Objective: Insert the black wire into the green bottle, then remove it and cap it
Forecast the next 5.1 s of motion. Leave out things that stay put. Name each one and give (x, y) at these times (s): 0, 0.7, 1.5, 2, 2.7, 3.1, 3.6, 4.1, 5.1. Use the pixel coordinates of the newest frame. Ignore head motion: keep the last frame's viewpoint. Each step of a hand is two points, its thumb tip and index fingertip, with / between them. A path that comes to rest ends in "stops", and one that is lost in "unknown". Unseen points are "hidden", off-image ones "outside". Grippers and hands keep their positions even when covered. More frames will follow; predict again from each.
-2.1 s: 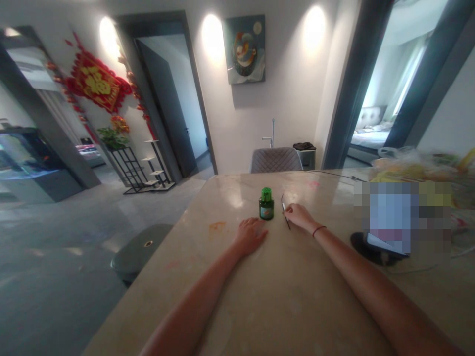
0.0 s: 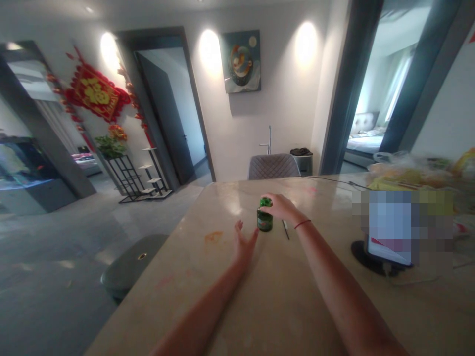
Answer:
green glass bottle: (265, 221) (251, 232) stops
green bottle cap: (266, 203) (252, 216) (260, 221) (258, 217) (257, 218) (258, 219) (264, 198) (295, 204) (305, 216)
left hand: (256, 230)/(242, 221) (265, 233)/(251, 224) (268, 237)/(256, 225) (267, 236)/(254, 224) stops
right hand: (262, 210)/(261, 200) (244, 223)/(250, 215) (264, 228)/(255, 231) (257, 224)/(251, 213) (257, 225)/(252, 206) (255, 226)/(249, 209) (265, 204)/(265, 192) (294, 210)/(292, 198) (282, 202)/(281, 194)

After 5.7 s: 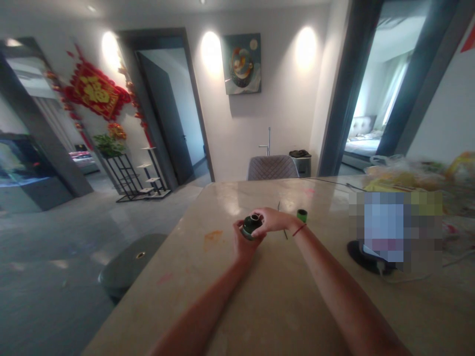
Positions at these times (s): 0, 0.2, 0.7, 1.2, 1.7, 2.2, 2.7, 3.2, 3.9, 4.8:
green glass bottle: (252, 226) (253, 222) (254, 218) (256, 208) (261, 216) (261, 216) (261, 216) (262, 212) (259, 225) (269, 227)
short white stick: hidden hidden hidden hidden hidden (282, 217) (280, 210) (282, 203) (266, 202) (271, 200)
left hand: (264, 234)/(245, 222) (263, 232)/(244, 217) (257, 230)/(247, 216) (252, 232)/(241, 217) (250, 234)/(245, 221) (252, 234)/(248, 223) (261, 219)/(247, 214) (270, 213)/(257, 208) (268, 226)/(257, 216) (273, 230)/(263, 216)
right hand: (254, 237)/(249, 222) (255, 227)/(249, 212) (257, 217)/(253, 205) (253, 216)/(258, 199) (260, 223)/(261, 206) (281, 216)/(283, 218) (285, 213)/(288, 211) (289, 205)/(290, 207) (266, 193)/(268, 197) (272, 198)/(267, 191)

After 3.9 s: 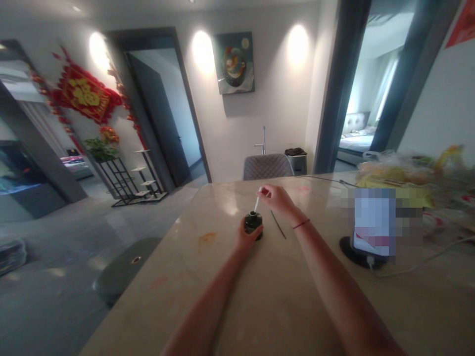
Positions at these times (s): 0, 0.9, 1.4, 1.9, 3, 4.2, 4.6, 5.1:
green glass bottle: (253, 225) (262, 227) stops
thin black wire: (277, 223) (277, 223) (277, 223) (277, 223) (282, 229) (274, 184) (263, 195) (266, 199)

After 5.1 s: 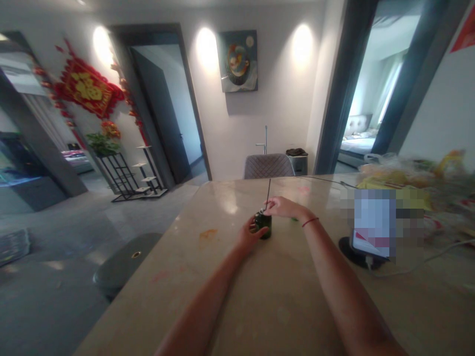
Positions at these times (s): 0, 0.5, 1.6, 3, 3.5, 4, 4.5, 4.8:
green glass bottle: (263, 225) (261, 224) hidden (264, 210) (264, 211) (265, 213) (263, 211) (262, 208)
thin black wire: (268, 197) (270, 196) hidden (254, 189) (253, 190) (255, 190) (256, 185) (257, 183)
left hand: (267, 229)/(258, 215) (266, 239)/(263, 221) (245, 227)/(247, 222) (247, 227)/(250, 224) stops
right hand: (264, 213)/(263, 206) (261, 226)/(257, 216) unknown

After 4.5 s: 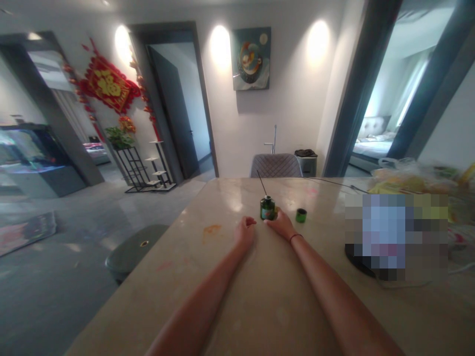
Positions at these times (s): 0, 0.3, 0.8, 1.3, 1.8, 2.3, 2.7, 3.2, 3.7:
green bottle cap: (301, 216) (301, 216) (301, 216) (301, 216) (301, 216) (301, 216) (299, 215) (298, 214) (264, 188)
thin black wire: (262, 184) (264, 181) (263, 181) (263, 181) (263, 183) (284, 168) (291, 223) (299, 227) (299, 227)
short white stick: hidden hidden hidden hidden hidden (269, 185) (292, 232) (273, 243) (273, 243)
left hand: (250, 227)/(253, 222) (251, 227)/(254, 222) (250, 230)/(260, 213) (251, 231)/(261, 216) (254, 229)/(256, 230) stops
right hand: (267, 221)/(270, 210) (266, 218)/(270, 209) (287, 227)/(272, 213) (289, 229)/(272, 217) (262, 195)/(264, 194) (280, 169)/(275, 172) (285, 216)/(287, 216) (301, 213)/(296, 207) (261, 194)/(264, 189)

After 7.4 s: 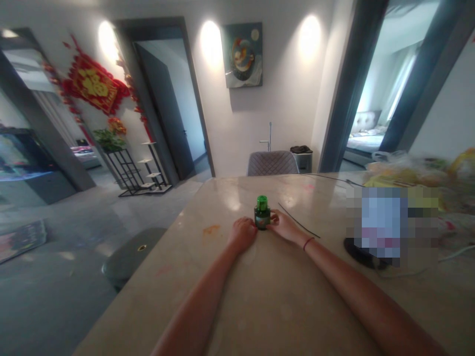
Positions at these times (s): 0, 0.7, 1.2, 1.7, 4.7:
green glass bottle: (262, 219) (265, 204) (265, 204) hidden hidden
green bottle cap: (262, 203) (265, 190) (265, 190) hidden (260, 206)
thin black wire: (298, 223) (296, 218) (281, 203) (286, 220) (286, 220)
short white stick: hidden (296, 218) (289, 218) (282, 217) hidden
right hand: (267, 227)/(268, 212) (299, 222)/(297, 222) (283, 210)/(282, 210) unknown

